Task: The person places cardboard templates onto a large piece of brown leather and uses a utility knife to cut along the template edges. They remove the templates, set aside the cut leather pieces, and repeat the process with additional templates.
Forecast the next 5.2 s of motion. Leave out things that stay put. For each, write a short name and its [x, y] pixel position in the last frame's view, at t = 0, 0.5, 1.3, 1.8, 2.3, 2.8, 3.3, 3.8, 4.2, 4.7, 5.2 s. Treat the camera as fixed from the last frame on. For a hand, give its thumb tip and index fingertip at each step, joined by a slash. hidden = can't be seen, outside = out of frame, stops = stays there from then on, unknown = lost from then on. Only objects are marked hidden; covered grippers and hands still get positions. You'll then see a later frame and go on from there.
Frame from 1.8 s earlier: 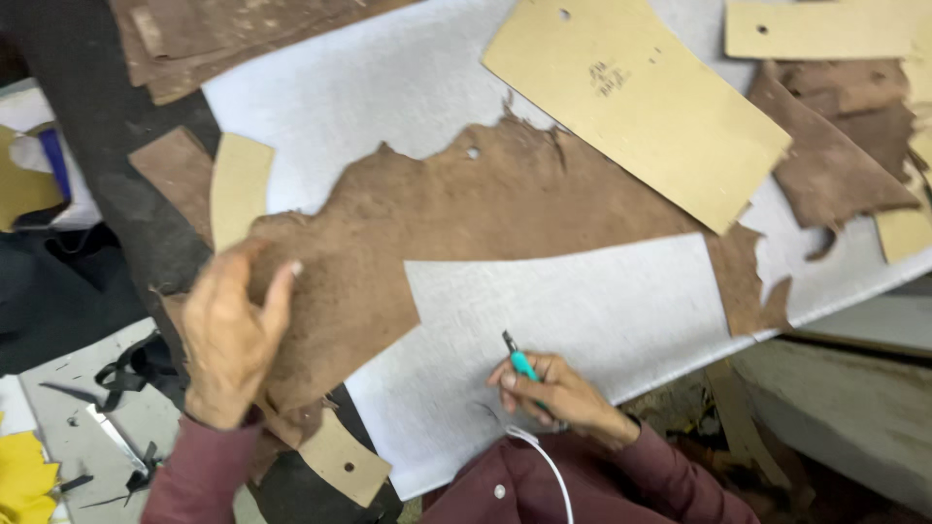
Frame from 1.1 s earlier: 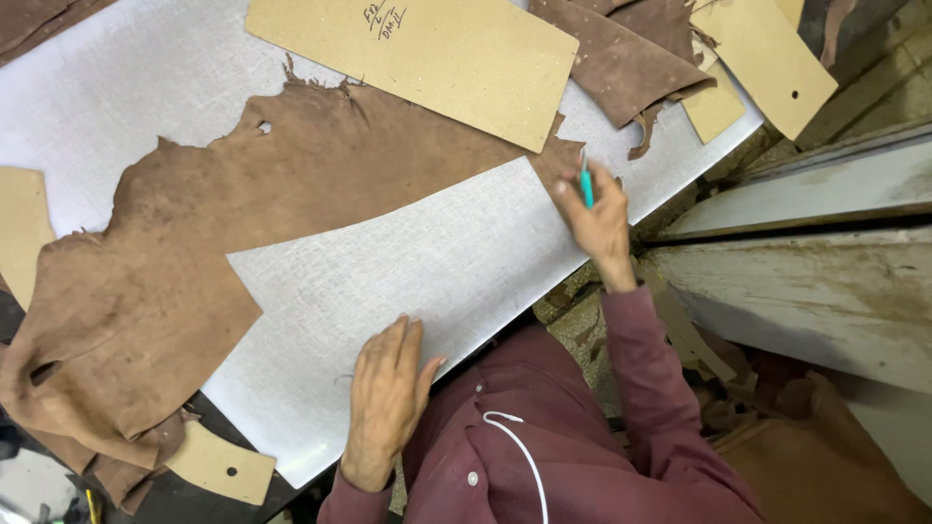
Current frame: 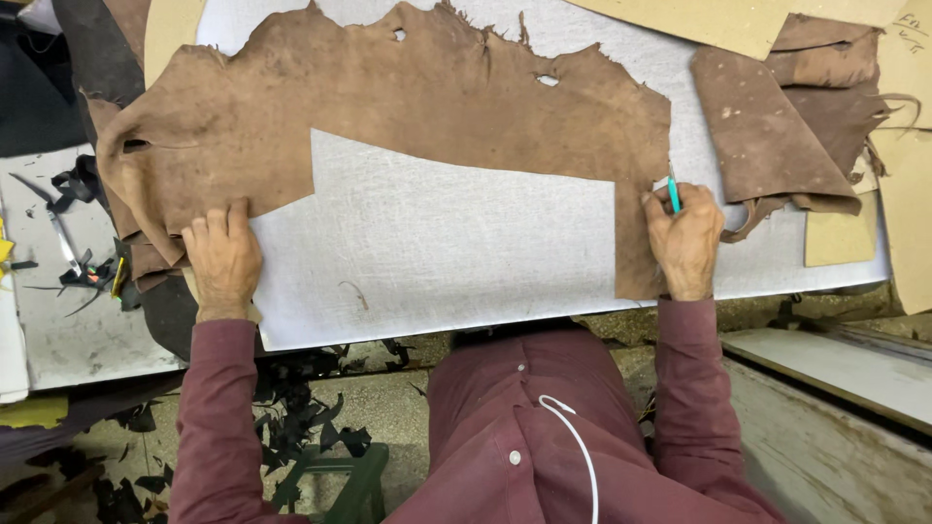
teal utility knife: [673, 194] [747, 193] [746, 255] [750, 287] [767, 288] [741, 301] [769, 307] outside [925, 172] [889, 211] outside
large brown leather piece: [412, 96] [436, 178] [447, 227] [453, 225] [447, 225] [444, 223] [456, 218] stops
curved pointed cardboard template: hidden hidden hidden hidden hidden hidden outside outside outside [906, 102] [883, 109]
long cardboard template with hole: [910, 218] [910, 218] [910, 218] [910, 218] [910, 218] [910, 218] [910, 218] [910, 218] [910, 218] [864, 165] [834, 225]
left hand: [244, 220]/[242, 200] [315, 331]/[313, 339] [307, 296]/[258, 269] [661, 269]/[667, 193] [519, 274]/[473, 200] [389, 244]/[322, 197] [469, 288]/[417, 235] [620, 246]/[579, 186] [660, 226]/[629, 176] [874, 197]/[815, 116] [844, 186]/[782, 111]
right hand: [649, 194]/[665, 196] [707, 191]/[712, 195] [709, 252]/[718, 250] [716, 280]/[721, 279] [736, 271]/[735, 275] [729, 283]/[741, 278] [760, 290]/[781, 280] outside [905, 164]/outside [872, 202]/[881, 195] [902, 195]/[924, 167]

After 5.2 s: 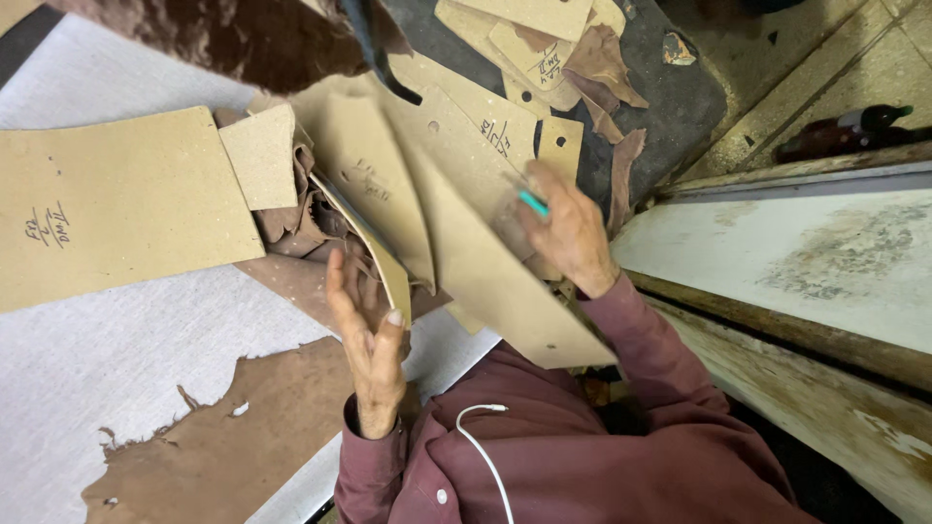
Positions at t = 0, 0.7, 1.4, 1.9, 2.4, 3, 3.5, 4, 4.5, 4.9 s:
teal utility knife: [533, 202] [507, 242] [490, 198] [574, 246] [561, 198] [571, 182] [703, 140] [652, 188] [582, 206] [575, 209]
curved pointed cardboard template: [367, 247] [346, 252] [341, 279] [346, 274] [342, 276] [349, 274] [408, 199] [423, 171] hidden hidden
cardboard template marked Cuff: hidden hidden hidden hidden [511, 115] [516, 117] [598, 103] [523, 160] [453, 174] [455, 178]
long cardboard template with hole: [488, 262] [490, 282] [422, 317] [442, 334] [449, 340] [461, 343] [501, 296] [538, 304] stops
small narrow cardboard template: [488, 128] [430, 203] [379, 269] [384, 268] [383, 270] [388, 267] hidden hidden hidden hidden
rounded square cardboard template: hidden hidden [377, 127] [419, 123] [446, 158] [446, 158] [446, 158] hidden hidden hidden
broad cardboard template marked FX: hidden [475, 146] [477, 150] [533, 125] hidden hidden hidden hidden hidden hidden
left hand: [397, 314]/[335, 253] [366, 322]/[337, 283] [399, 312]/[346, 277] [406, 309]/[356, 274] [404, 305]/[354, 269] [408, 301]/[357, 264] [464, 283]/[397, 231] [478, 272]/[486, 244] [450, 239]/[479, 221] [456, 232]/[480, 214]
right hand: [506, 217]/[512, 176] [477, 270]/[472, 230] [461, 232]/[488, 191] [557, 207]/[566, 188] [529, 214]/[574, 169] [536, 204]/[570, 179] [647, 148]/[661, 142] [608, 203]/[616, 194] [535, 229]/[545, 193] [540, 228]/[548, 202]

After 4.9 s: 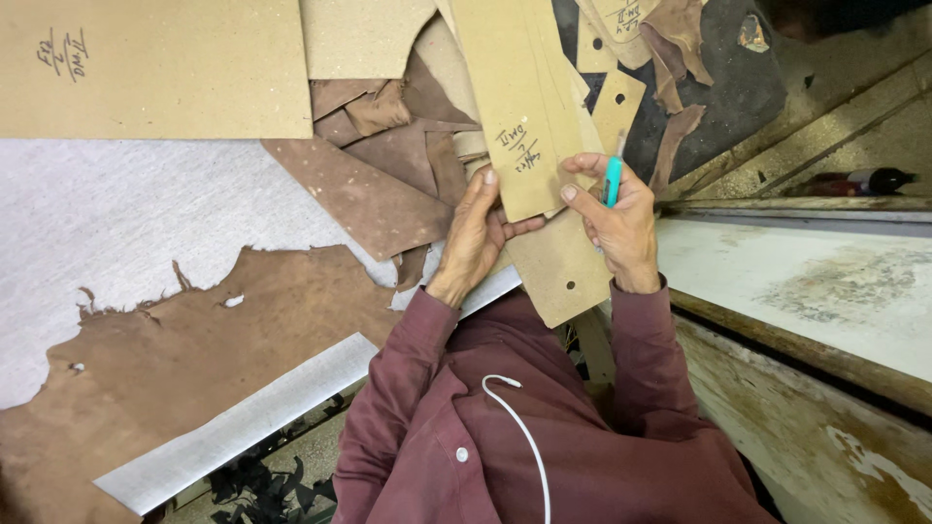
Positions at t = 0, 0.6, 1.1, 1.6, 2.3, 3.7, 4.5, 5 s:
teal utility knife: [613, 178] [619, 154] [712, 140] [487, 304] [407, 341] [422, 320] [408, 328] [403, 340]
rectangular cardboard template marked F/2: hidden [549, 98] [435, 270] [258, 312] [259, 335] [275, 320] [251, 338] [231, 358]
cardboard template marked Cuff: [517, 102] [549, 92] [564, 87] [413, 293] stops
left hand: [488, 176]/[514, 165] [593, 185]/[584, 163] [375, 347]/[370, 319] [161, 347]/[130, 335] [235, 409]/[195, 391] [241, 409]/[208, 395] [237, 410]/[194, 396] [196, 427]/[144, 415]
right hand: [573, 190]/[587, 167] [592, 163]/[602, 148] [688, 127]/[694, 138] [469, 286]/[472, 274] [406, 347]/[389, 327] [419, 329]/[400, 309] [393, 323]/[383, 305] [383, 344]/[367, 330]

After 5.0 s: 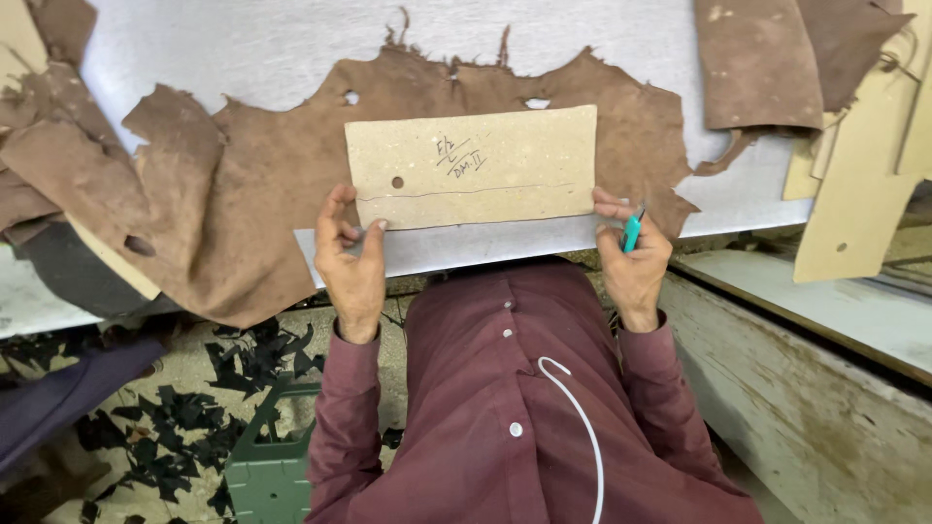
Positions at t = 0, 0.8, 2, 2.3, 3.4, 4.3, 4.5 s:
teal utility knife: [632, 230] [519, 241] [802, 55] [719, 121] [715, 179] [856, 160] [899, 140]
folded brown leather scrap: [772, 65] [772, 65] outside [770, 10] outside [771, 2] outside
rectangular cardboard template marked F/2: [472, 167] [369, 168] stops
left hand: [382, 227]/[343, 189] [318, 243]/[271, 206] [648, 177]/[632, 80] [644, 224]/[634, 128] [584, 235]/[578, 205] [719, 130]/[803, 21] [672, 27]/outside
right hand: [601, 227]/[596, 205] [531, 243]/[526, 214] [804, 48]/[825, 19] [716, 126]/[743, 90] [706, 163]/[718, 158] [840, 153]/[923, 120] [859, 135]/outside

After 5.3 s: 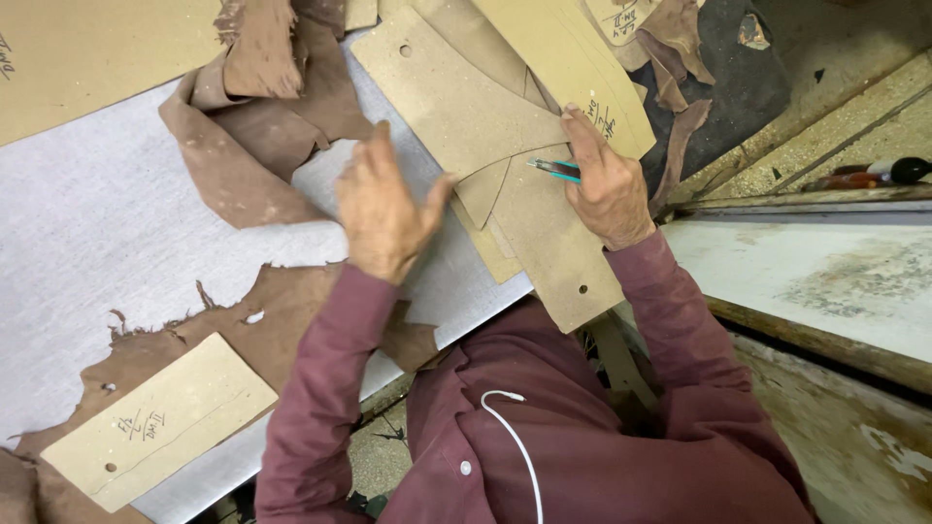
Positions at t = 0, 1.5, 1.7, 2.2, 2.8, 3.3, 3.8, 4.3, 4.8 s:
teal utility knife: [559, 172] [589, 320] [583, 335] [507, 317] [539, 275] [516, 280] [474, 304] [283, 425] [330, 432]
large brown leather piece: [163, 352] [163, 352] [163, 352] [163, 352] [163, 352] [172, 332] [165, 345] stops
folded brown leather scrap: [262, 131] hidden [268, 189] stops
rectangular cardboard template marked F/2: [157, 422] [157, 422] [157, 422] [165, 414] [174, 405] [221, 358] [226, 355] [181, 399] [156, 415]
curved pointed cardboard template: [459, 105] [521, 289] [521, 302] [448, 266] [477, 215] [459, 239] [436, 267] stops
cardboard template marked Cuff: [582, 73] hidden hidden [299, 427] stops
right hand: [576, 158]/[573, 117] [558, 309]/[559, 289] [552, 317]/[556, 315] [478, 310]/[489, 281] [510, 270]/[516, 256] [485, 271]/[490, 262] [452, 295]/[450, 290] [274, 422]/[255, 400] [332, 420]/[314, 401]

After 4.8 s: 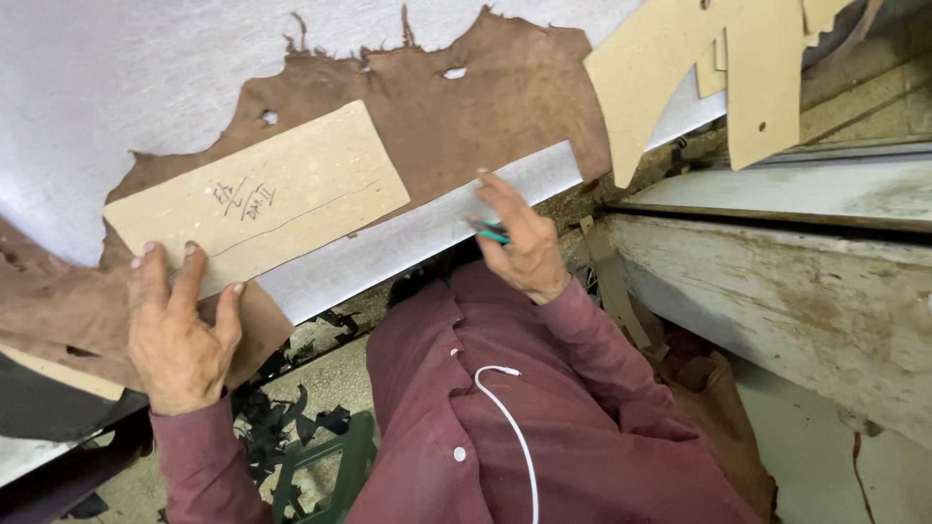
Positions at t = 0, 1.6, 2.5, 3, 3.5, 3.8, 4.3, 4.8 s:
teal utility knife: [492, 233] [903, 127] [611, 156] [608, 139] [595, 231] [655, 135] [636, 147] [594, 122]
curved pointed cardboard template: [655, 65] [757, 52] [485, 129] [491, 131] [459, 197] [477, 156] [512, 132] [487, 116]
left hand: [241, 288]/[196, 258] [593, 231]/[552, 161] [440, 204]/[412, 198] [469, 198]/[440, 170] [416, 258]/[395, 240] [441, 196]/[423, 170] [391, 181]/[377, 146] [425, 186]/[402, 149]
right hand: [488, 224]/[490, 189] [847, 114]/[858, 99] [584, 161]/[593, 121] [569, 155]/[582, 115] [551, 230]/[551, 192] [629, 128]/[613, 111] [593, 165]/[582, 152] [568, 134]/[563, 127]

